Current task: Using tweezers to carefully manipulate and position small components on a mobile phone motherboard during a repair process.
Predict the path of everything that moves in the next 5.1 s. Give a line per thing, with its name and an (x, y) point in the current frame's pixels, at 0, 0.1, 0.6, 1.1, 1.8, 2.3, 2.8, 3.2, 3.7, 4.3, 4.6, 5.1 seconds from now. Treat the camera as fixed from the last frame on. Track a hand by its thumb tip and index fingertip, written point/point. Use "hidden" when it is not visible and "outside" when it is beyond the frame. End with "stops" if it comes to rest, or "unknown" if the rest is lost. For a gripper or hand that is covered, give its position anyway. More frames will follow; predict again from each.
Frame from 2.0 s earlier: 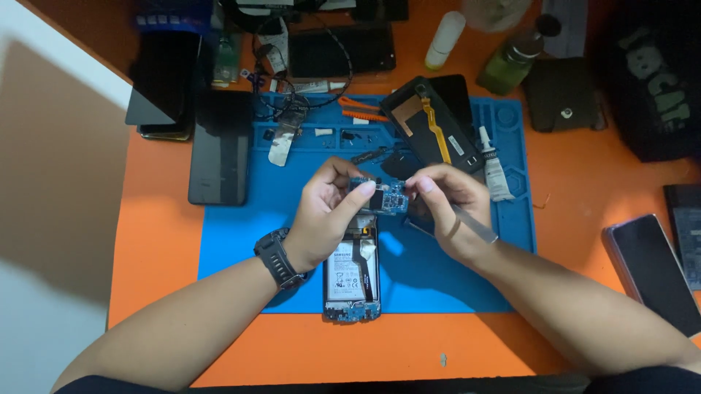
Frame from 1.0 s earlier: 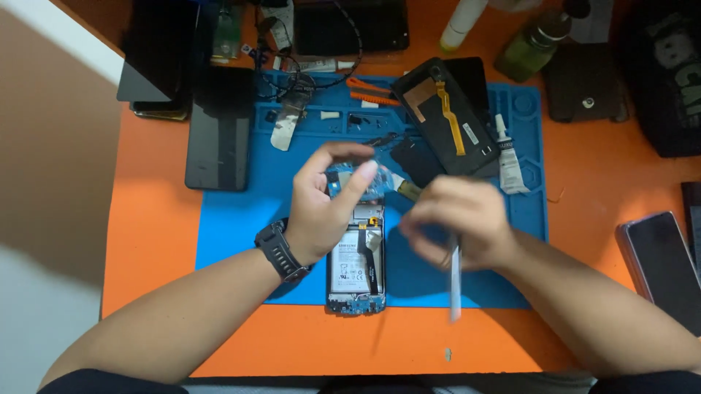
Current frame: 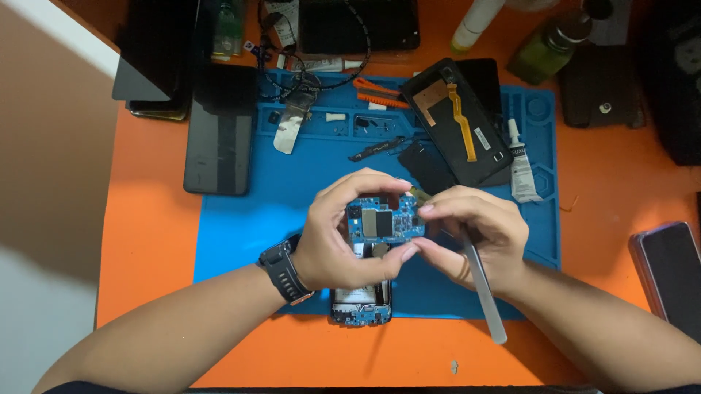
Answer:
blue phone motherboard: (386, 221) (389, 227) (396, 270) (399, 282) (398, 288) (398, 287) (397, 285) (396, 284) (394, 282) (393, 256) (396, 255) (393, 246)
metal tweezers: (478, 274) (483, 278) (495, 314) (493, 320) (488, 324) (489, 324) (489, 320) (489, 321) (489, 324) (486, 320) (488, 319) (482, 316)
left hand: (415, 247)/(409, 187) (413, 257)/(408, 192) (406, 303)/(411, 235) (410, 308)/(415, 251) (402, 328)/(410, 257) (405, 326)/(410, 257) (410, 324)/(409, 254) (408, 322)/(408, 255) (410, 318)/(405, 255) (419, 292)/(409, 232) (411, 293)/(409, 231) (418, 279)/(412, 226)
right hand: (416, 241)/(420, 214) (415, 247)/(421, 221) (428, 296)/(439, 261) (431, 307)/(452, 266) (429, 312)/(443, 275) (429, 312)/(440, 275) (431, 311)/(439, 273) (432, 311)/(436, 272) (429, 308)/(431, 285) (423, 286)/(431, 266) (423, 286)/(433, 264) (422, 282)/(431, 260)

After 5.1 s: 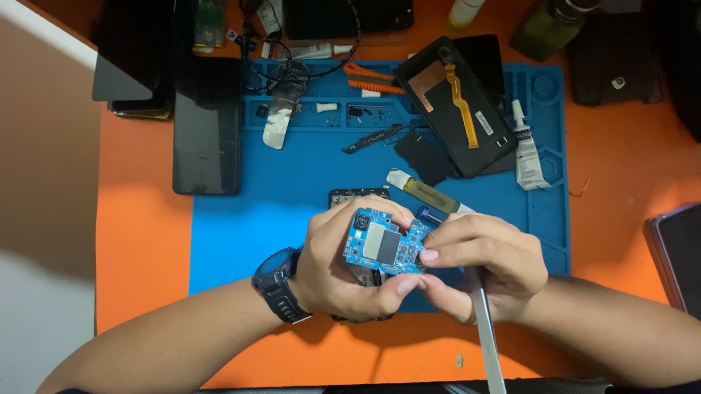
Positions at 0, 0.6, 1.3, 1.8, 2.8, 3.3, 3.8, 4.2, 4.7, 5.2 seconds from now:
blue phone motherboard: (387, 245) (386, 248) (390, 266) (391, 264) (370, 224) (371, 234) (372, 230) (374, 237) stops
metal tweezers: (483, 317) (480, 321) (487, 326) (488, 325) (482, 291) (469, 288) (467, 289) (469, 301) (476, 299) (484, 259)
left hand: (413, 281)/(405, 224) (410, 288)/(406, 224) (409, 305)/(406, 231) (413, 305)/(405, 233) (394, 259)/(387, 198) (395, 274)/(388, 207) (399, 267)/(384, 202) (401, 273)/(386, 209) (395, 278)/(390, 215) (393, 282)/(391, 213)
right hand: (419, 281)/(428, 258) (419, 284)/(427, 261) (425, 295)/(433, 270) (425, 294)/(433, 270) (434, 274)/(455, 268) (419, 284)/(435, 275) (421, 284)/(432, 275) (422, 291)/(434, 283) (420, 291)/(433, 285) (425, 265)/(445, 261)

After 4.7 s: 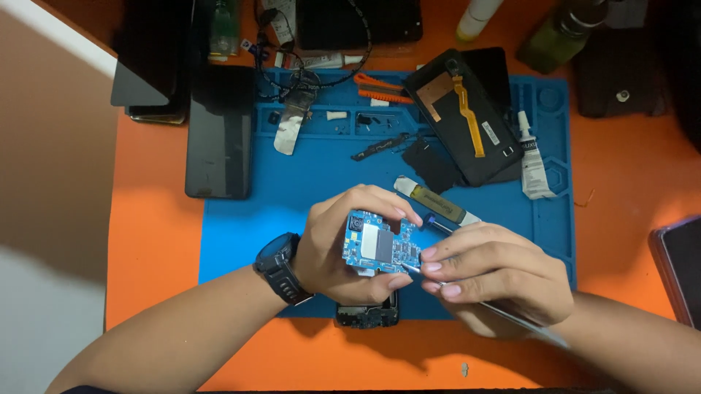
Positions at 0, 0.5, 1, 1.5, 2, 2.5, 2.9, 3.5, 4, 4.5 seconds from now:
blue phone motherboard: (382, 244) (383, 246) (386, 256) (386, 253) (383, 250) (384, 254) (384, 258) (385, 276) stops
metal tweezers: (484, 304) (492, 265) (480, 259) (493, 314) (504, 270) (508, 283) (491, 272) (500, 308) (495, 301) (496, 303)
left hand: (405, 282)/(401, 220) (403, 286)/(402, 218) (404, 298)/(401, 227) (404, 296)/(403, 225) (403, 290)/(399, 222) (403, 294)/(400, 225) (404, 299)/(403, 227) (401, 311)/(404, 245) (399, 320)/(404, 248) (391, 326)/(403, 249)
right hand: (428, 296)/(442, 290) (434, 270)/(454, 266) (439, 263)/(449, 263) (429, 306)/(446, 302) (437, 272)/(457, 268) (443, 282)/(466, 283) (436, 282)/(458, 279) (435, 318)/(456, 315) stops

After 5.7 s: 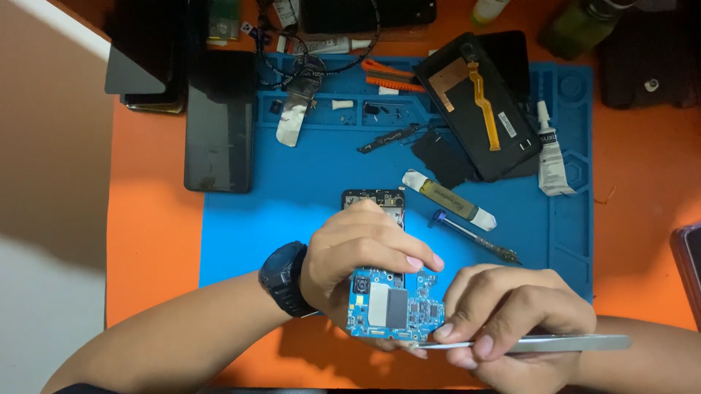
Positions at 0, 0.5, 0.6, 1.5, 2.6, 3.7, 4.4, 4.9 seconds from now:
blue phone motherboard: (396, 305) (397, 306) (397, 306) (397, 309) (400, 293) hidden (395, 153) (392, 145)
metal tweezers: (524, 345) (524, 344) (524, 344) (521, 344) (536, 327) (508, 243) (492, 255) (487, 264)
left hand: (393, 347)/(414, 268) (400, 346)/(414, 271) (400, 346)/(414, 271) (404, 352)/(420, 270) (418, 339)/(422, 257) (418, 207)/(430, 180) (412, 173)/(404, 123) (413, 157)/(405, 103)
right hand: (450, 358)/(480, 349) (452, 359)/(482, 351) (451, 360)/(481, 349) (450, 355)/(482, 351) (467, 326)/(493, 326) (461, 213)/(474, 227) (451, 212)/(465, 234) (445, 217)/(455, 239)

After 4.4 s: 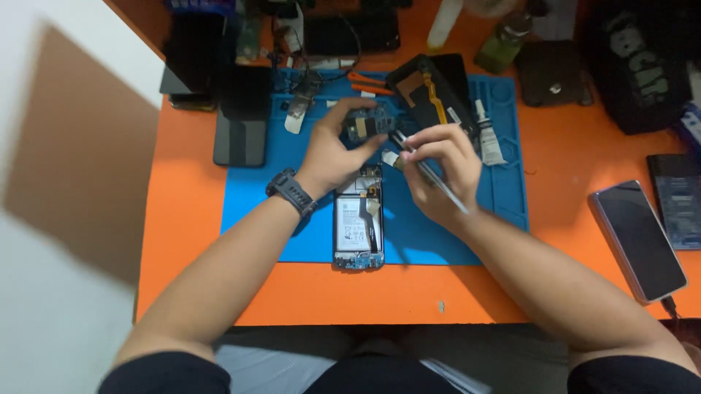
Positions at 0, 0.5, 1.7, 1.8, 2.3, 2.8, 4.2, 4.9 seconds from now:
blue phone motherboard: (369, 124) (366, 117) (357, 135) (357, 136) (353, 129) (370, 157) (368, 142) (365, 135)
metal tweezers: (432, 175) (428, 180) (440, 142) (438, 149) (434, 160) (450, 158) (535, 111) hidden
left hand: (382, 138)/(374, 102) (381, 126)/(374, 87) (366, 148)/(368, 106) (365, 149)/(367, 107) (367, 142)/(364, 100) (387, 173)/(391, 134) (383, 150)/(379, 111) (383, 149)/(378, 113)
right hand: (404, 149)/(413, 161) (400, 151)/(406, 163) (411, 125)/(411, 126) (412, 124)/(410, 129) (396, 146)/(395, 142) (424, 143)/(414, 147) (518, 64)/(518, 79) (500, 28)/(544, 15)

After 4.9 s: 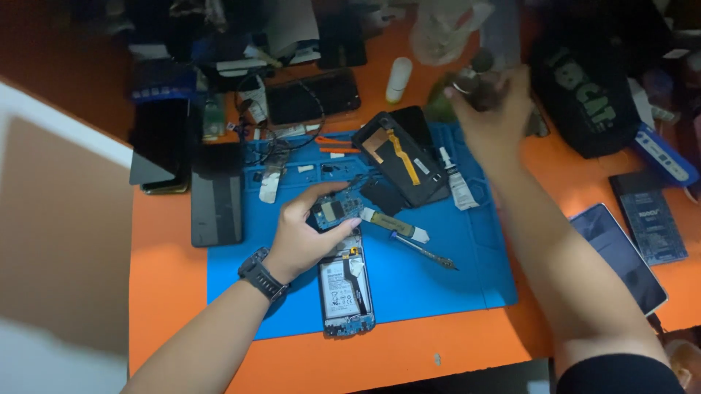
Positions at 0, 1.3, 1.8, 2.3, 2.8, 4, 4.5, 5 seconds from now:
blue phone motherboard: (337, 209) (340, 212) (345, 220) (345, 227) (346, 227) (349, 232) (350, 234) (368, 268)
metal tweezers: hidden (524, 241) (573, 202) (536, 213) (526, 203) (517, 205) (523, 205) (454, 277)
green flip-cap dispenser bottle: (457, 95) (453, 220) stops
left hand: (356, 222)/(347, 185) (355, 223)/(349, 185) (363, 234)/(353, 194) (364, 244)/(358, 205) (362, 245)/(358, 205) (365, 251)/(362, 212) (365, 254)/(362, 214) (383, 281)/(385, 244)
right hand: (450, 92)/(487, 81) (482, 210)/(514, 214) (539, 181)/(529, 159) (505, 221)/(512, 214) (502, 209)/(508, 206) (493, 211)/(500, 207) (499, 211)/(507, 207) (418, 283)/(430, 281)

